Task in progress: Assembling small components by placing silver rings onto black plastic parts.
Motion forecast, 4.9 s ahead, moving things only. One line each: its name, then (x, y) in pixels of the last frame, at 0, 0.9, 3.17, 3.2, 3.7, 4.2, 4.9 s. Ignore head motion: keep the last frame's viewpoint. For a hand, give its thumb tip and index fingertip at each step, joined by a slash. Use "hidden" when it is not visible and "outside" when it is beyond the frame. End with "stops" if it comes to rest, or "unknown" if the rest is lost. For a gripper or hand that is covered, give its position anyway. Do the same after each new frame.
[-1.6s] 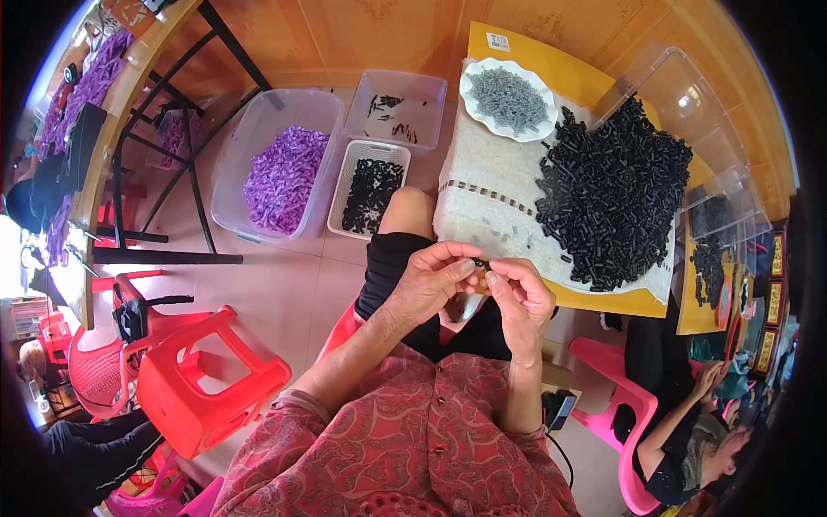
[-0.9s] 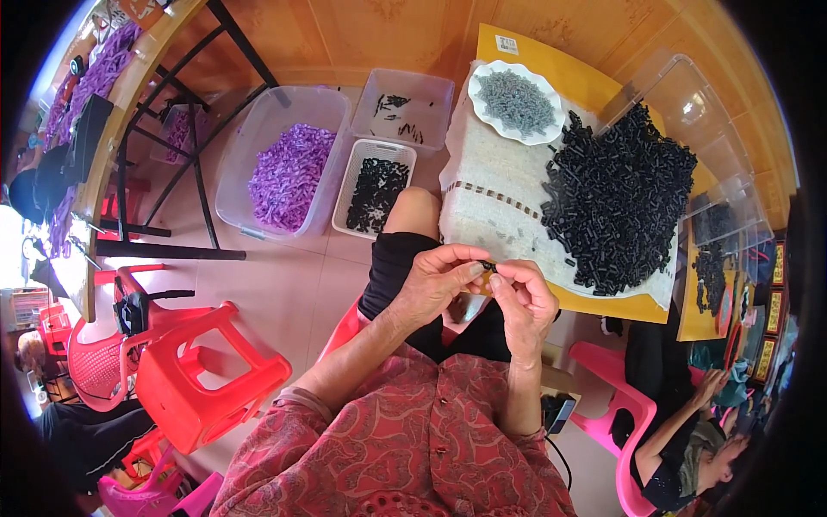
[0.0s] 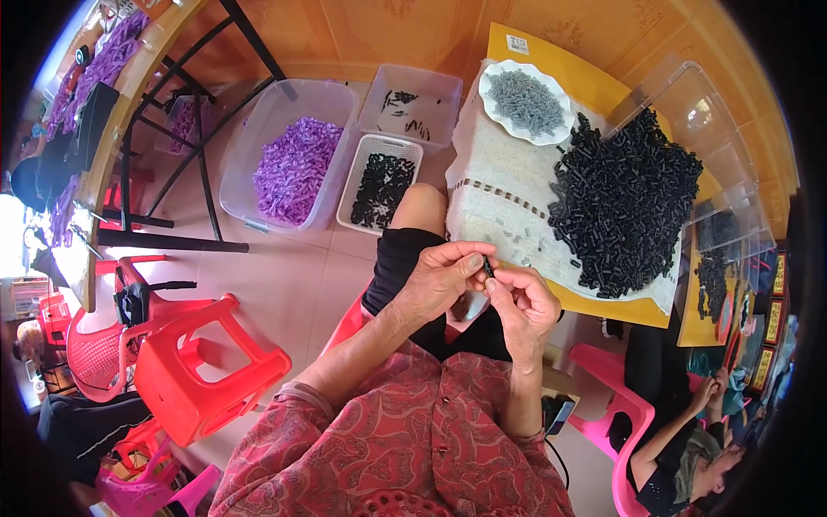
left hand: (474, 258)/(491, 247) (474, 257)/(489, 245) (480, 283)/(491, 251) (480, 283)/(491, 252) (477, 269)/(493, 247) (473, 263)/(490, 242) (378, 195)/(383, 193)
right hand: (494, 285)/(498, 276) (487, 282)/(496, 275) (488, 275)/(499, 264) (488, 275)/(498, 265) (491, 276)/(502, 259) (483, 277)/(496, 254) (492, 274)/(499, 263)

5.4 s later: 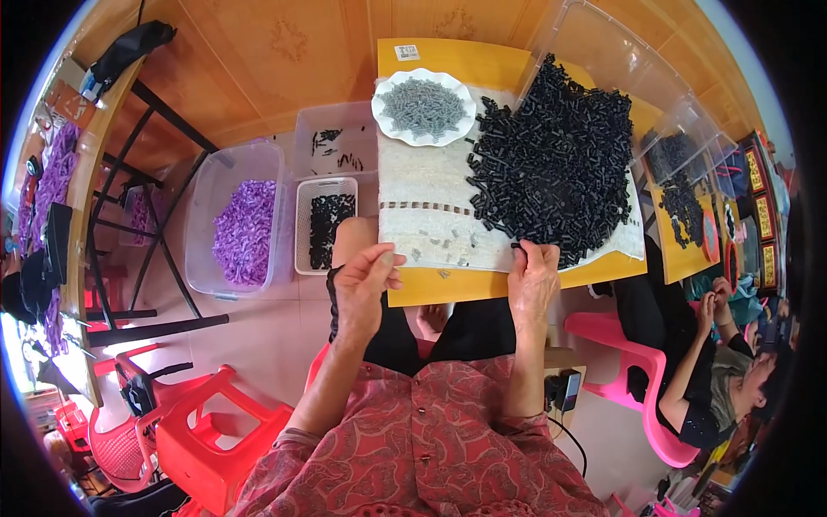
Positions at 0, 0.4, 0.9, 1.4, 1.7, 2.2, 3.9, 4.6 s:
small black plastic part: (516, 246) (492, 248) (444, 275) (425, 278) (417, 274) (418, 273) (414, 267) (419, 270)
small silver ring: hidden hidden hidden hidden hidden (444, 247) (419, 275) (424, 272)
left hand: (383, 255)/(388, 246) (427, 267)/(433, 256) (435, 276)/(445, 268) (416, 282)/(424, 269) (409, 279)/(417, 261) (412, 279)/(419, 263) (403, 273)/(411, 253) (410, 273)/(419, 263)
right hand: (523, 253)/(524, 246) (499, 257)/(506, 252) (453, 281)/(455, 277) (459, 256)/(457, 249) (449, 246)/(446, 236) (452, 251)/(452, 245) (426, 279)/(427, 279) (433, 275)/(434, 273)

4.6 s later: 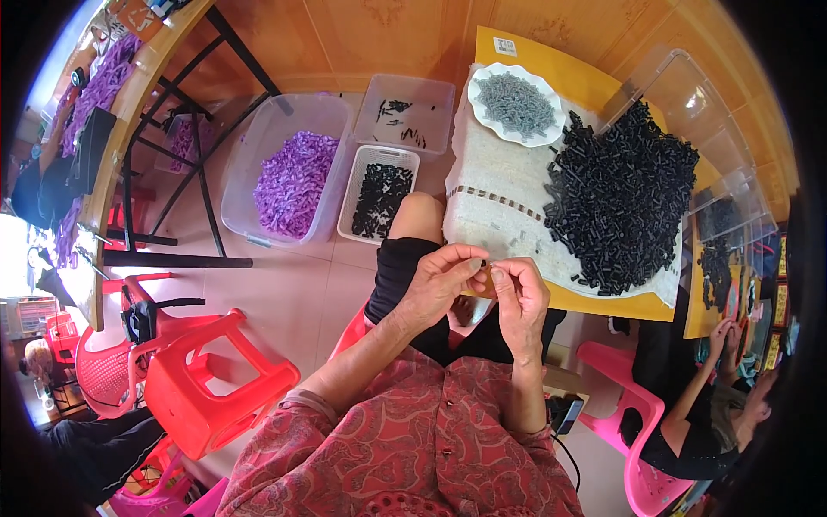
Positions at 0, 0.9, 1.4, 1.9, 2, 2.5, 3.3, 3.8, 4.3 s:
right hand: (498, 271)/(499, 269) (495, 275)/(492, 277) (493, 277)/(498, 280) (487, 275)/(493, 285) (489, 273)/(493, 283) (560, 249)/(563, 243) (571, 262)/(575, 257) (563, 242)/(565, 237) (559, 237)/(564, 230)

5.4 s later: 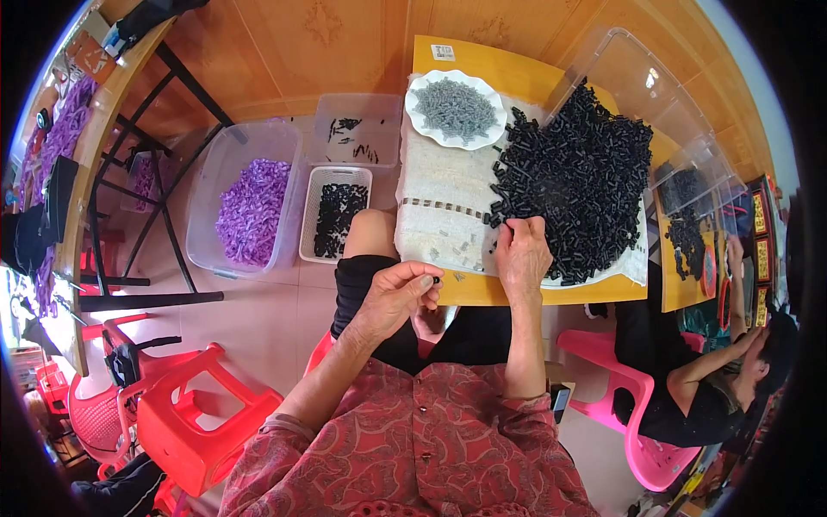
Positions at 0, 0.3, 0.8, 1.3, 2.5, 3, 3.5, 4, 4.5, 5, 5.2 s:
small black plastic part: hidden (502, 229) (457, 268) (448, 275) (447, 273) (443, 273) (445, 274) (441, 278) (441, 278) (439, 279) (444, 283)
right hand: (507, 228)/(511, 225) (507, 238)/(509, 232) (463, 277)/(467, 267) (454, 285)/(457, 275) (456, 278)/(457, 269) (451, 279)/(451, 272) (453, 281)/(454, 274) (451, 283)/(452, 277) (450, 285)/(453, 279) (445, 287)/(449, 281) (447, 293)/(452, 285)

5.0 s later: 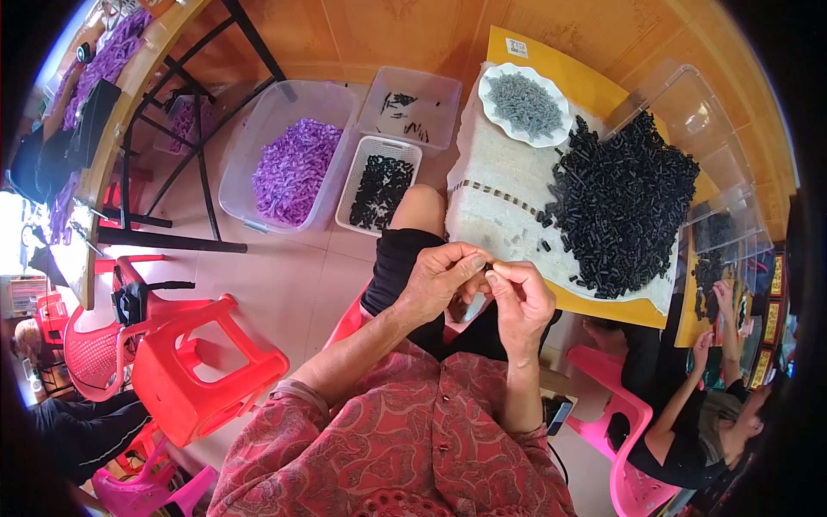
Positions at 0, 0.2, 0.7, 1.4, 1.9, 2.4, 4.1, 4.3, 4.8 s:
left hand: (478, 257)/(490, 260) (482, 259)/(495, 264) (480, 256)/(498, 263) (476, 255)/(497, 253) (474, 253)/(492, 254) (477, 254)/(492, 254) (486, 264)/(496, 236) (444, 219)/(452, 209) (387, 180)/(391, 181)
right hand: (495, 275)/(501, 270) (496, 281)/(503, 274) (496, 281)/(505, 274) (492, 281)/(502, 278) (484, 278)/(496, 276) (480, 276)/(500, 253) (488, 278)/(495, 254) (486, 270)/(492, 246) (479, 279)/(476, 269)

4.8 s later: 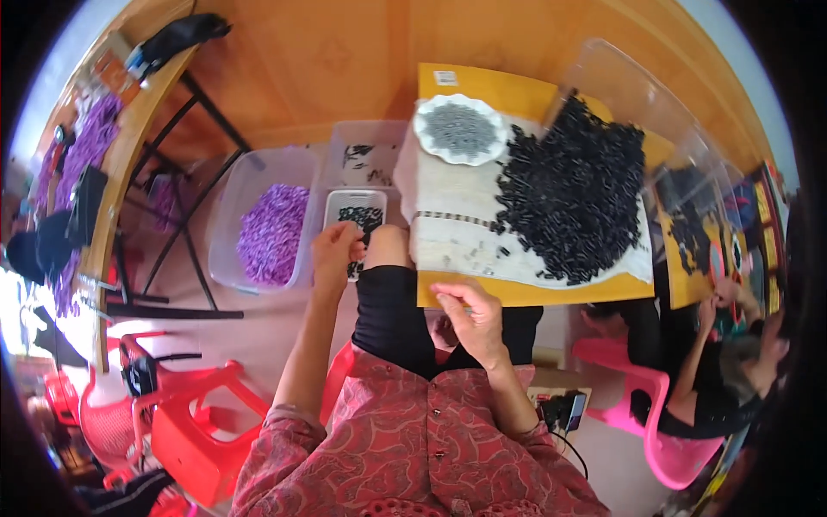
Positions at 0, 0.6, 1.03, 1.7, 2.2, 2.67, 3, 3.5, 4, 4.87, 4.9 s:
left hand: (353, 227)/(357, 228) (401, 250)/(400, 243) (407, 259)/(407, 246) (427, 254)/(429, 238) (422, 262)/(424, 248) (416, 265)/(414, 244) (416, 268)/(412, 247) (415, 267)/(411, 247) (396, 252)/(400, 243) (446, 269)/(448, 258) (448, 269)/(450, 259)
right hand: (446, 296)/(441, 287) (440, 307)/(440, 301) (440, 312)/(438, 304) (446, 308)/(443, 302) (478, 297)/(477, 292) (534, 246)/(536, 227) (533, 240)/(531, 227) (531, 257)/(532, 243) (546, 257)/(547, 246) (540, 263)/(541, 252) (540, 263)/(541, 253)

